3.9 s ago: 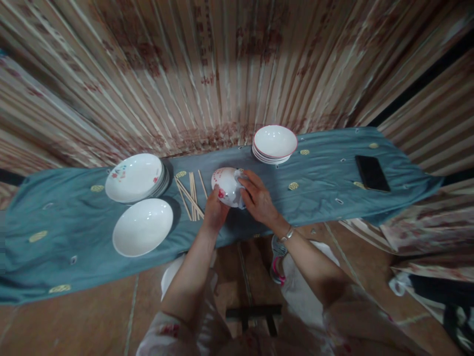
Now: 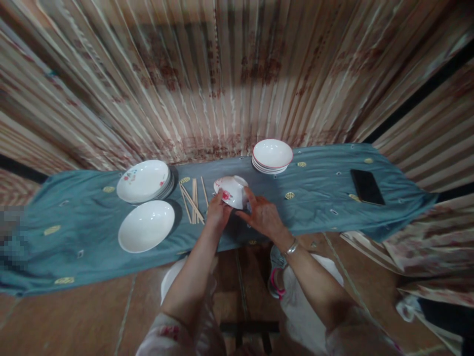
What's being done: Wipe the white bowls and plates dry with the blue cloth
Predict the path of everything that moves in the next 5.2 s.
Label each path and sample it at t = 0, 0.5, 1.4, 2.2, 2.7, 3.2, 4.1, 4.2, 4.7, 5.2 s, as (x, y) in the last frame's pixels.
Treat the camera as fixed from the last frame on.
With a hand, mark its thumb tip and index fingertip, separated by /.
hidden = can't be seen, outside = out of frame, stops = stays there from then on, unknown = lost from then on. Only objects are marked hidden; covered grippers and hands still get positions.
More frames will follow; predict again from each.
white bowl with pink flowers: (230, 192) (231, 190) (256, 165) (272, 147) (272, 152) stops
white bowl with red lettering: (147, 226) (147, 226) (147, 226) (147, 226) (147, 226) (147, 226) (147, 226) (147, 226) (151, 227) (209, 198)
blue cloth: (246, 204) (253, 202) (266, 199) (272, 174) (273, 173) (280, 177) (197, 243) (193, 245) (188, 245) (243, 210)
left hand: (222, 189)/(227, 187) (235, 188)/(233, 191) (243, 182)/(235, 171) (256, 156)/(256, 148) (257, 156)/(255, 149) (252, 165)/(244, 156) (116, 224)/(100, 222) (117, 226)/(108, 224) (126, 231)/(119, 226) (191, 209)/(185, 201)
right hand: (236, 211)/(244, 190) (247, 206)/(246, 190) (268, 182)/(267, 189) (280, 161)/(290, 150) (280, 160)/(287, 154) (289, 160)/(298, 157) (184, 235)/(180, 217) (179, 236)/(176, 219) (176, 234)/(173, 216) (233, 197)/(227, 189)

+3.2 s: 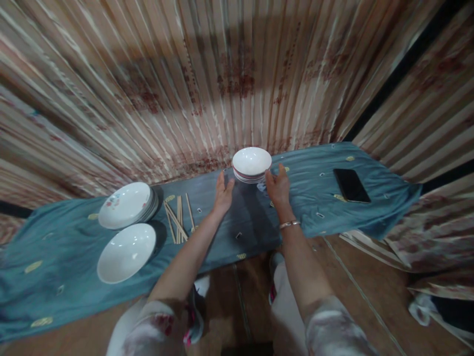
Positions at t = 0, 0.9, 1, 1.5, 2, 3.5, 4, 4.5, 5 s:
white bowl with red lettering: (127, 253) (127, 253) (127, 253) (130, 254) (187, 218) (214, 212) (217, 212) (222, 211) (222, 211)
blue cloth: (261, 186) (181, 266) (177, 268) (171, 269) (224, 225) (213, 210) (220, 208) (217, 214) (215, 199)
left hand: (232, 178)/(225, 169) (94, 255)/(80, 254) (97, 257)/(89, 255) (106, 262)/(101, 256) (169, 231)/(165, 223) (206, 224)/(205, 213) (208, 225)/(204, 210) (215, 223)/(210, 207) (217, 224)/(211, 205)
right hand: (267, 169)/(277, 164) (165, 258)/(163, 239) (161, 261)/(159, 241) (156, 258)/(155, 239) (213, 213)/(208, 205) (222, 209)/(215, 204) (223, 216)/(219, 217) (219, 221)/(211, 221) (218, 207)/(212, 198)

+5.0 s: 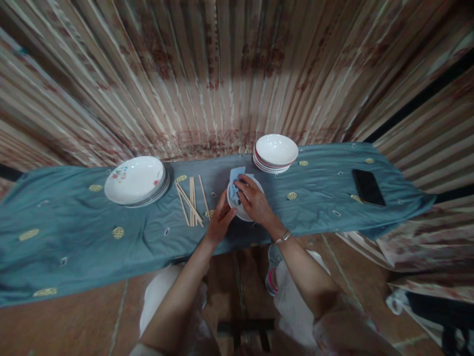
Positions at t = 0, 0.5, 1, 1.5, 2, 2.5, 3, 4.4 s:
white bowl with red lettering: (245, 197) (247, 198) (248, 199) (249, 199) (249, 199) (249, 200) (248, 203) (238, 203)
blue cloth: (236, 184) (253, 186) (249, 204) (239, 204) (239, 187) (246, 184) (251, 187) (236, 193)
left hand: (238, 209)/(229, 190) (239, 209)/(229, 190) (241, 208)/(232, 189) (236, 203)/(232, 189) (243, 210)/(234, 190) (242, 212)/(233, 190) (239, 214)/(232, 198) (229, 208)/(222, 200)
right hand: (239, 192)/(232, 183) (254, 194)/(251, 187) (253, 210)/(248, 212) (238, 210)/(234, 203) (241, 196)/(235, 181) (255, 185)/(246, 173) (258, 187)/(251, 178) (235, 207)/(227, 195)

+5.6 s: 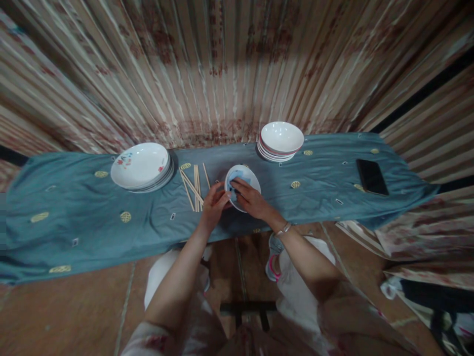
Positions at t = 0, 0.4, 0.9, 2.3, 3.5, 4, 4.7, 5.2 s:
blue cloth: (238, 183) (241, 184) (238, 200) (259, 188) (235, 203) (229, 187) (245, 174) (243, 199)
right hand: (237, 195)/(227, 185) (242, 196)/(236, 190) (236, 201)/(229, 197) (264, 191)/(261, 191) (239, 202)/(230, 205) (229, 190)/(223, 184) (242, 184)/(236, 179) (246, 197)/(246, 200)

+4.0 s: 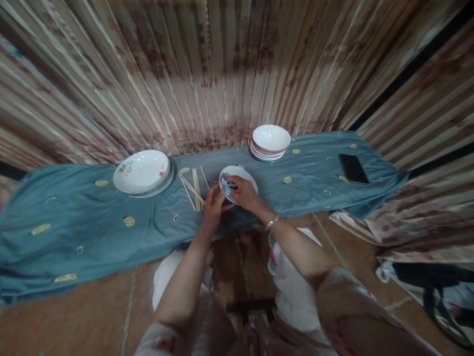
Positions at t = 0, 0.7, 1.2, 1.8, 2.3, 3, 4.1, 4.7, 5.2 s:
blue cloth: (227, 186) (241, 173) (241, 196) (232, 188) (238, 181) (241, 197) (236, 176) (241, 187) (238, 198)
left hand: (225, 190)/(222, 185) (229, 192)/(222, 186) (235, 194)/(227, 186) stops
right hand: (228, 189)/(221, 184) (239, 182)/(233, 179) (244, 194)/(244, 198) (234, 192)/(224, 191) (236, 194)/(229, 184) (240, 195)/(241, 199) (241, 181)/(234, 168) (246, 191)/(246, 193) (236, 193)/(240, 202)

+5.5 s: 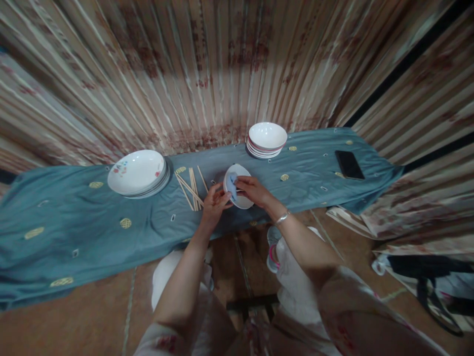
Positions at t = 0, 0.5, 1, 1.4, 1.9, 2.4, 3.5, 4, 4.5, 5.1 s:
white bowl with red lettering: (239, 186) (239, 186) (239, 186) (239, 186) (239, 186) (238, 184) (236, 192) (238, 196) (233, 186) (222, 182)
blue cloth: (232, 185) (237, 181) (236, 196) (232, 188) (233, 177) (231, 183) (245, 183) (245, 178) (256, 163) (227, 167)
left hand: (232, 194)/(225, 185) (233, 194)/(225, 186) (232, 193)/(224, 186) (232, 193)/(224, 185) (232, 194)/(224, 185) (230, 195)/(223, 185) (229, 191)/(224, 177) (231, 193)/(227, 196) (220, 184)/(218, 193) (212, 180)/(217, 185)
right hand: (230, 182)/(231, 187) (235, 193)/(228, 182) (235, 197)/(231, 198) (230, 190)/(227, 188) (232, 179)/(231, 177) (223, 194)/(227, 189) (236, 196)/(248, 195) (236, 187)/(241, 188) (251, 163)/(249, 162) (221, 181)/(222, 157)

